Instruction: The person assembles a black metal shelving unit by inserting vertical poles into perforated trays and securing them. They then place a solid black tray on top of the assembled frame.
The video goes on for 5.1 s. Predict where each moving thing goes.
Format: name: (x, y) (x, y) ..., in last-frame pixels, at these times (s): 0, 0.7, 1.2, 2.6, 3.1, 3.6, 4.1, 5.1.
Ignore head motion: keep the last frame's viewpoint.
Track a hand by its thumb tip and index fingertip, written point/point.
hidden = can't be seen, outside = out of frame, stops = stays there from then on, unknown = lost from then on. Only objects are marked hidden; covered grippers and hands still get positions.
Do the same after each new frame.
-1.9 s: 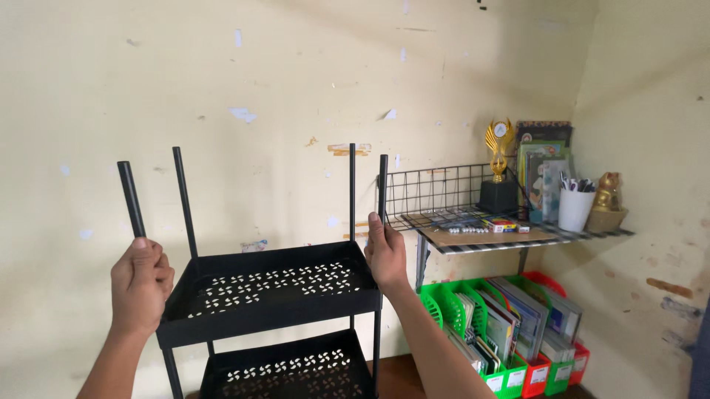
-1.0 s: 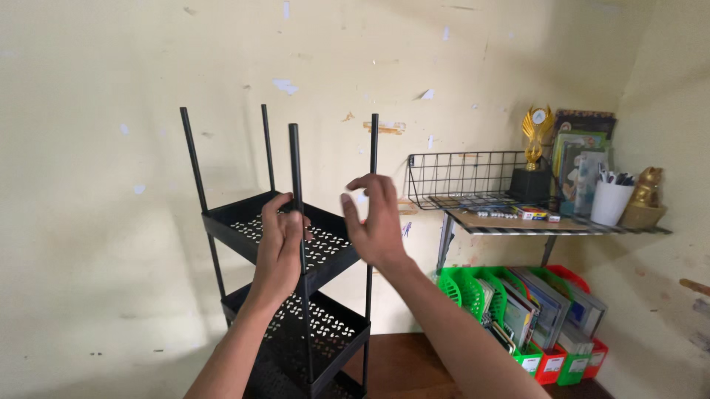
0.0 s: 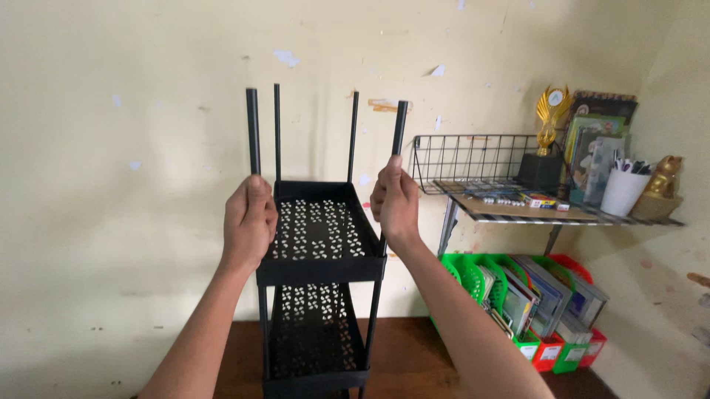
left hand: (257, 179)/(269, 207) (251, 187)/(267, 213) (325, 230)/(299, 193) (208, 147)/(222, 175) (225, 154)/(219, 136) (424, 229)/(406, 197) (328, 222)/(348, 239) (246, 169)/(265, 194)
right hand: (401, 159)/(393, 194) (390, 169)/(384, 199) (330, 200)/(316, 185) (443, 150)/(445, 183) (438, 157)/(435, 186) (439, 169)/(451, 161) (421, 173)/(411, 185) (402, 151)/(397, 182)

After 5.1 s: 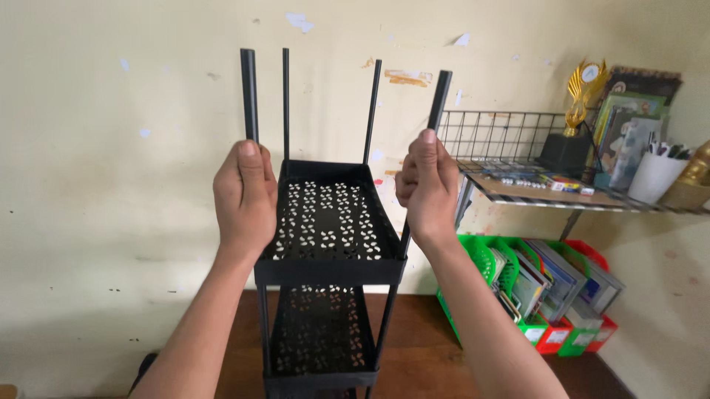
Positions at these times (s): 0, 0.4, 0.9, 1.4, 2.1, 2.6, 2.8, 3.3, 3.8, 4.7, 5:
black tiered shelving unit with poles: (324, 283) (336, 282) (350, 271) (338, 260) (334, 320) stops
left hand: (244, 146)/(266, 176) (259, 197)/(248, 166) (277, 188)/(280, 214) (240, 159)/(246, 188) (231, 350)/(227, 328) outside outside outside outside outside outside
right hand: (434, 130)/(424, 168) (365, 167)/(350, 163) (453, 202)/(458, 201) (453, 161)/(456, 191) (402, 299)/(414, 279) outside outside outside outside outside outside

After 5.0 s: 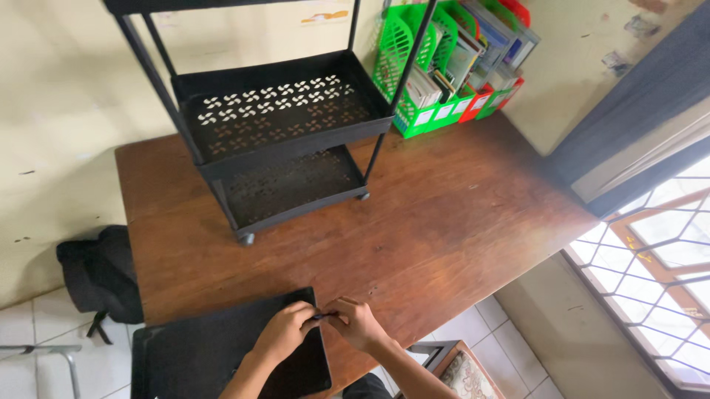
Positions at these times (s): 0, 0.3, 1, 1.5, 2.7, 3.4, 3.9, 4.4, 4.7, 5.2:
small black plastic clip: (322, 317) (349, 283) (355, 274) stops
small black plastic clip: hidden (242, 367) (242, 367) hidden (250, 353) (351, 275) (358, 273) (351, 280) stops
left hand: (317, 323)/(317, 314) (348, 282)/(348, 279) (351, 281)/(345, 267) (272, 357)/(268, 346) (252, 360)/(249, 351) (350, 279)/(351, 272) (353, 276)/(355, 271) (290, 314)/(286, 303) (181, 350)/(153, 334) (166, 375)/(128, 353)
right hand: (328, 318)/(326, 310) (361, 281)/(356, 274) (365, 277)/(361, 264) (306, 350)/(305, 345) (258, 350)/(252, 342) (360, 271)/(355, 264) (364, 271)/(359, 261) (324, 308)/(321, 295) (315, 332)/(298, 327) (314, 307)/(313, 284)

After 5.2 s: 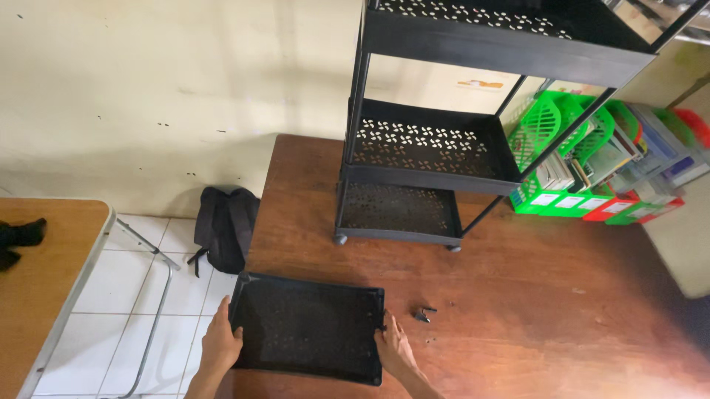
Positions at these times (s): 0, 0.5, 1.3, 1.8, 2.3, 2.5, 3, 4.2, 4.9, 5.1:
black perforated tray: (308, 328) (309, 330) (337, 307) (420, 218) (518, 112) (567, 11) outside outside outside outside
left hand: (242, 326)/(225, 293) (241, 340)/(226, 308) (248, 312)/(246, 287) (290, 221)/(286, 194) (310, 123)/(311, 88) (318, 39)/outside outside unknown
right hand: (379, 329)/(386, 306) (380, 324)/(390, 308) (423, 316)/(432, 292) (523, 246)/(554, 211) (642, 164)/(698, 104) (697, 87)/outside outside unknown

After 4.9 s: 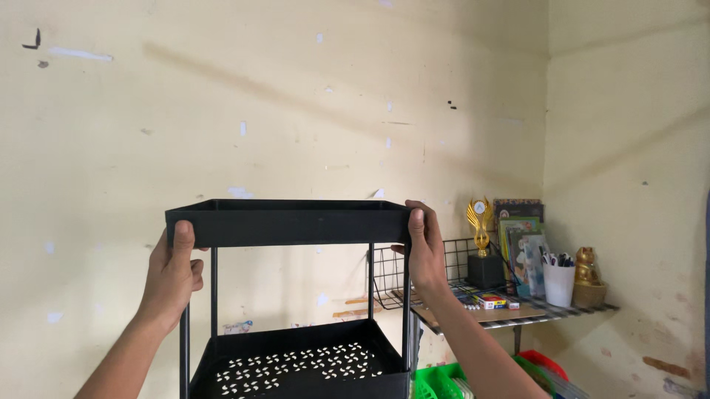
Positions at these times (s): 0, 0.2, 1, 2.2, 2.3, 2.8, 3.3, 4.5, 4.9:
black tiered shelving unit with poles: (297, 366) (297, 366) (297, 366) (297, 366) (282, 393) outside outside outside outside
black perforated tray: (294, 222) (296, 217) (273, 222) (300, 167) (311, 162) (298, 204) (251, 216) (261, 204) (259, 211)
left hand: (182, 219)/(205, 240) (183, 218)/(203, 239) (144, 221)/(169, 230) (378, 269)/(352, 248) (381, 269)/(354, 241) (359, 256)/(354, 242) (345, 238)/(327, 214) (355, 222)/(350, 202) (354, 214)/(354, 201)
right hand: (420, 211)/(407, 205) (420, 207)/(405, 204) (409, 213)/(386, 210) (372, 202)/(395, 194) (376, 195)/(401, 187) (351, 212)/(378, 196) (379, 199)/(363, 200) (363, 209)/(358, 199) (364, 207)/(356, 196)

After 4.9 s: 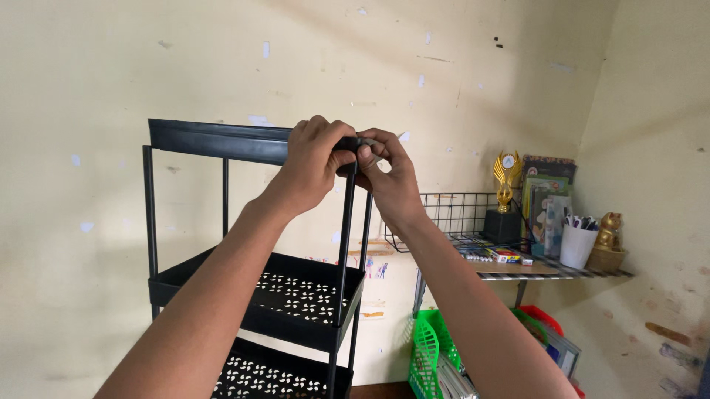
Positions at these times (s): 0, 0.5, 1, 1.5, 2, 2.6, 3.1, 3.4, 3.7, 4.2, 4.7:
black tiered shelving unit with poles: (264, 321) (269, 320) (281, 314) (278, 322) (284, 320) (273, 301) (272, 297) (276, 306) (278, 301) (282, 318) (282, 318)
black perforated tray: (257, 143) (265, 144) (270, 145) (273, 147) (267, 145) (274, 148) (279, 151) (283, 152) (284, 150) (286, 154) (285, 147)
left hand: (353, 153)/(353, 139) (349, 157)/(354, 143) (337, 151)/(344, 139) (346, 156)/(354, 146) (374, 149)/(358, 154) (367, 149)/(367, 144) (369, 154)/(368, 146) (374, 152)/(370, 145) (374, 150)/(370, 143) (376, 183)/(373, 140) (362, 175)/(372, 140)
right hand: (362, 146)/(357, 136) (345, 198)/(339, 189) (355, 198)/(346, 178) (351, 197)/(338, 182) (361, 193)/(344, 190) (359, 193)/(341, 199) (371, 181)/(346, 193) (369, 188)/(351, 190) (370, 187)/(353, 185) (376, 198)/(365, 204) (384, 155)/(374, 127)

